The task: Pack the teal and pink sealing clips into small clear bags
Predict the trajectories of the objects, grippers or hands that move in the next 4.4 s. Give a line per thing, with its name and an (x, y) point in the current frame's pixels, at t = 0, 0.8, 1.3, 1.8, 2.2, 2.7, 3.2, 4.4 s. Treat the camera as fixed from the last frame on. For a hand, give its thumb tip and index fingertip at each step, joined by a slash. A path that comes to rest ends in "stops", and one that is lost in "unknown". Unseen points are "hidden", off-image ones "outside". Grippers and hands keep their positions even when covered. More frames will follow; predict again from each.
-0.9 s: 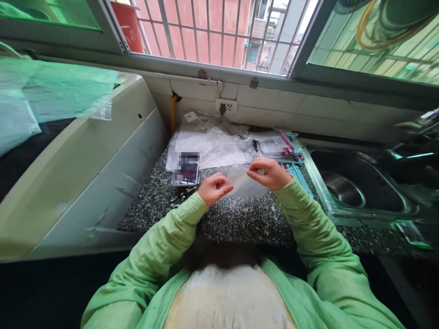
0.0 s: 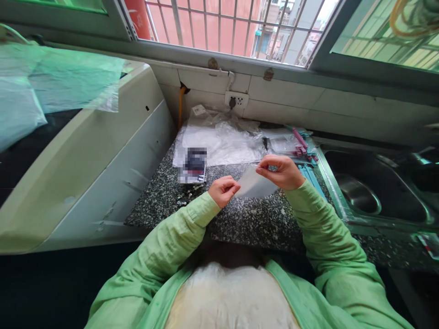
small clear plastic bag: (254, 185) (254, 187) (250, 189) (249, 190) (246, 191) (243, 193) (241, 188) (244, 194)
left hand: (242, 185)/(238, 193) (244, 191)/(236, 194) (243, 189)/(240, 193) (243, 191)/(241, 195) (242, 191)/(236, 196) (240, 188)/(236, 193) (235, 181)/(233, 186) (236, 179)/(231, 186)
right hand: (256, 169)/(259, 173) (255, 172)/(258, 177) (249, 174)/(252, 178) (249, 174)/(252, 178) (248, 179)/(251, 182) (245, 180)/(248, 184) (247, 181)/(250, 181) (250, 178)/(252, 182)

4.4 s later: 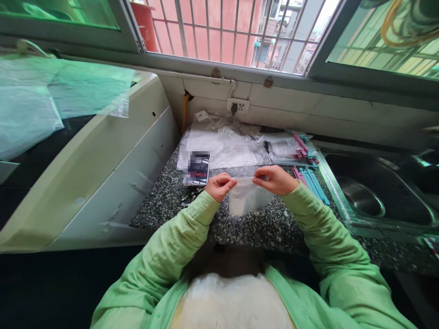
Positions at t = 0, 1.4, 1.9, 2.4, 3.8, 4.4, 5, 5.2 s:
small clear plastic bag: (247, 196) (253, 195) (258, 189) (255, 196) (254, 201) (249, 197) (252, 203) (249, 209)
left hand: (239, 180)/(234, 188) (243, 187)/(238, 191) (241, 186)/(237, 190) (245, 190)/(240, 194) (248, 197)/(242, 201) stops
right hand: (253, 180)/(255, 184) (259, 176)/(260, 178) (266, 167)/(267, 168) (257, 174)/(258, 176) (253, 179)/(255, 182) (255, 176)/(258, 178) (251, 181)/(254, 184) (247, 185)/(250, 187)

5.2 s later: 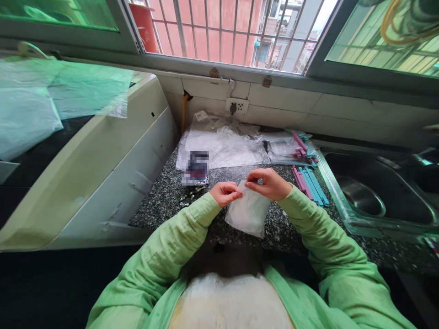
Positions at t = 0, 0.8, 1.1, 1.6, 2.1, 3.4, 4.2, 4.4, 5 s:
small clear plastic bag: (248, 208) (246, 197) (247, 195) (246, 200) (246, 200) (240, 200) stops
left hand: (245, 195)/(240, 199) (239, 186)/(239, 190) (241, 188)/(240, 191) (239, 185)/(237, 189) (236, 182)/(236, 189) (232, 177)/(230, 184) stops
right hand: (245, 184)/(248, 187) (248, 179)/(252, 181) (249, 177)/(253, 180) (247, 181)/(250, 184) (245, 180)/(250, 183) (245, 180)/(248, 183) (251, 177)/(254, 180) stops

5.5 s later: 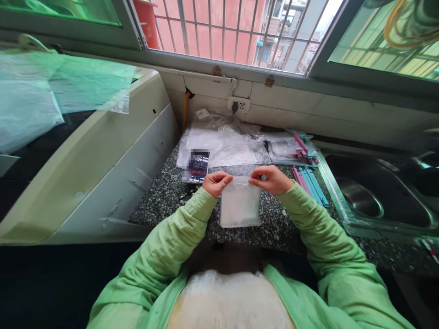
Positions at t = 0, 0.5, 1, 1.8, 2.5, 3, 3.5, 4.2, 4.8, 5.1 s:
small clear plastic bag: (240, 201) (240, 198) (241, 191) (242, 196) stops
left hand: (235, 177)/(232, 182) (233, 177)/(233, 180) (235, 177)/(233, 180) (236, 180)/(235, 184) (239, 184)/(236, 188) (242, 186)/(236, 191) (242, 187)/(239, 190) stops
right hand: (249, 181)/(253, 184) (250, 178)/(254, 182) (253, 173)/(255, 177) (250, 176)/(253, 179) (252, 176)/(253, 176) (248, 177)/(251, 179) (246, 174)/(249, 177) (322, 184)/(322, 186) (322, 189)/(321, 191) (316, 189)/(320, 193)

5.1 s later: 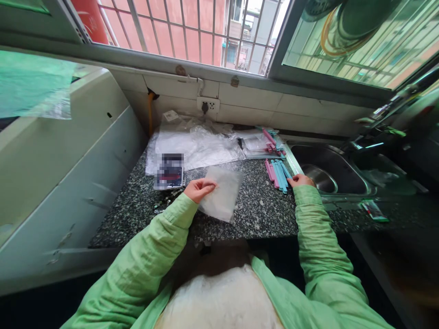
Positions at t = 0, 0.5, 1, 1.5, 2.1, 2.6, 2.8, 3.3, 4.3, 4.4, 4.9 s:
small clear plastic bag: (221, 193) (220, 191) (218, 192) (220, 196) (222, 192) (218, 196) (217, 195) (217, 196) (218, 201) stops
teal sealing clip: (288, 175) (282, 161) (226, 172) (223, 176) (228, 171) (226, 174) (225, 174) (226, 178) stops
left hand: (217, 186)/(216, 186) (216, 184)/(218, 183) (216, 181)/(217, 184) (219, 184)/(219, 186) (226, 177)/(220, 178) (221, 179)/(219, 179) (221, 178)/(218, 178) (213, 167)/(216, 178) (215, 163)/(216, 179) stops
right hand: (287, 178)/(290, 181) (284, 169)/(285, 169) (238, 177)/(238, 175) (236, 180)/(236, 179) (238, 177)/(238, 175) (237, 178)/(237, 176) (236, 179)/(236, 177) (234, 182)/(233, 179) stops

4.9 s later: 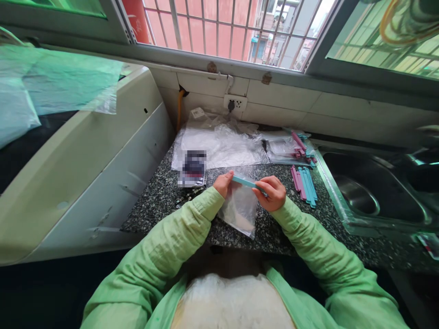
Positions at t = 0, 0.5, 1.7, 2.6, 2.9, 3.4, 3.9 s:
small clear plastic bag: (239, 207) (239, 206) hidden (239, 202) (239, 200) (238, 198) (237, 196)
teal sealing clip: (247, 183) (247, 183) (248, 182) (255, 180) (258, 180) (263, 180) (270, 179)
right hand: (255, 189)/(254, 185) (255, 189)/(253, 185) (256, 188)/(257, 184) (264, 185)/(264, 180) (268, 183)/(269, 178) (273, 181)/(274, 176) (277, 180)/(278, 175)

